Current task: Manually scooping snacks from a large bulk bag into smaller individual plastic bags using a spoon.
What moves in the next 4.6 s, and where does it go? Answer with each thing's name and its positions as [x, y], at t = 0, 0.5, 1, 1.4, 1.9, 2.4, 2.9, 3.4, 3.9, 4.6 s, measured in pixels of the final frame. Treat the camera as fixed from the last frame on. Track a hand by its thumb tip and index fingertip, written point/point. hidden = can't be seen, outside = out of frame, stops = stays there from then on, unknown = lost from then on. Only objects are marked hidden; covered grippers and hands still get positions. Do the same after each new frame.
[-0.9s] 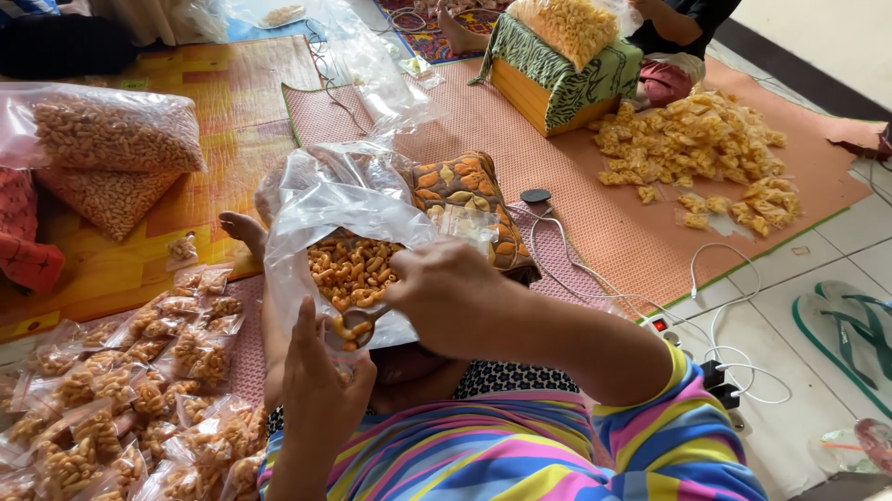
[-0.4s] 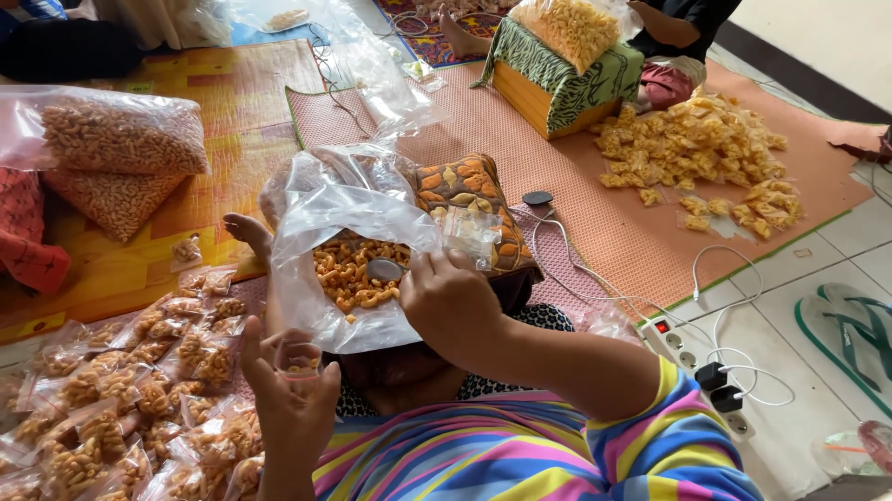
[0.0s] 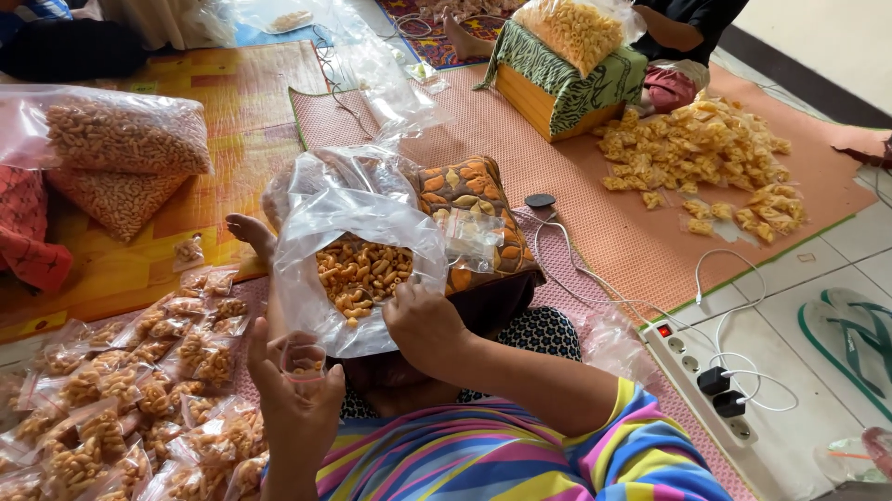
metal spoon: [386, 295] [389, 293] [378, 321] [347, 344] [391, 287] [373, 302] [374, 303] [354, 338] [358, 332] [352, 305]
small clear plastic snack bag: [304, 369] [319, 372] [346, 367] [339, 364] [321, 367] [321, 367] [327, 368] [350, 367] [367, 349] [350, 353]
left hand: [336, 377]/[263, 321] [348, 372]/[279, 317] [366, 370]/[304, 314] [367, 356]/[299, 314] [346, 372]/[274, 321] [347, 373]/[275, 322] [353, 373]/[280, 324] [371, 372]/[299, 315] [378, 372]/[368, 353] [370, 368]/[357, 336]
right hand: [404, 315]/[407, 314] [435, 308]/[430, 296] [425, 294]/[424, 297] [391, 351]/[389, 342] [416, 297]/[420, 293] [412, 319]/[412, 313] [424, 304]/[423, 300] [399, 334]/[402, 328] [409, 314]/[415, 313] [426, 299]/[421, 283]

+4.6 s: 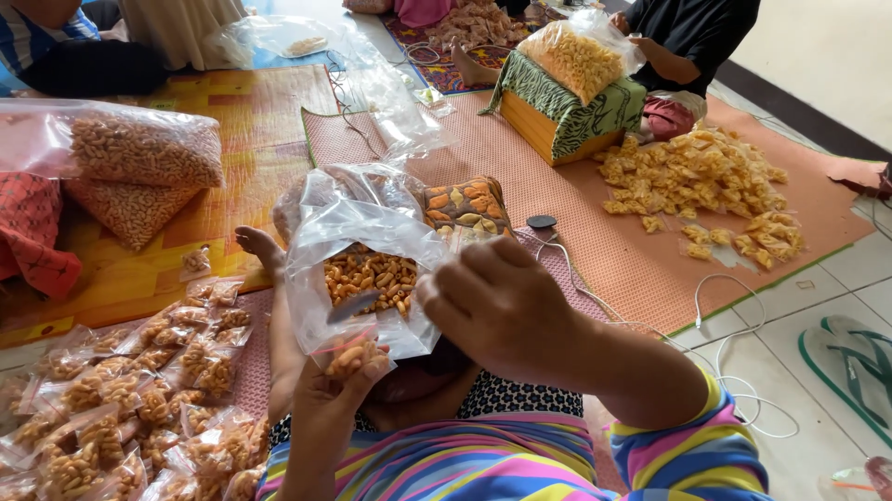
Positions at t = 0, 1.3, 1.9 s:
metal spoon: [362, 302] [405, 327] [410, 334]
small clear plastic snack bag: [354, 356] [379, 370] [376, 371]
left hand: [374, 371]/[362, 340] [365, 376]/[374, 357] [371, 376]/[371, 368]
right hand: [432, 300]/[427, 284] [414, 354]/[416, 337] [408, 358]/[414, 345]

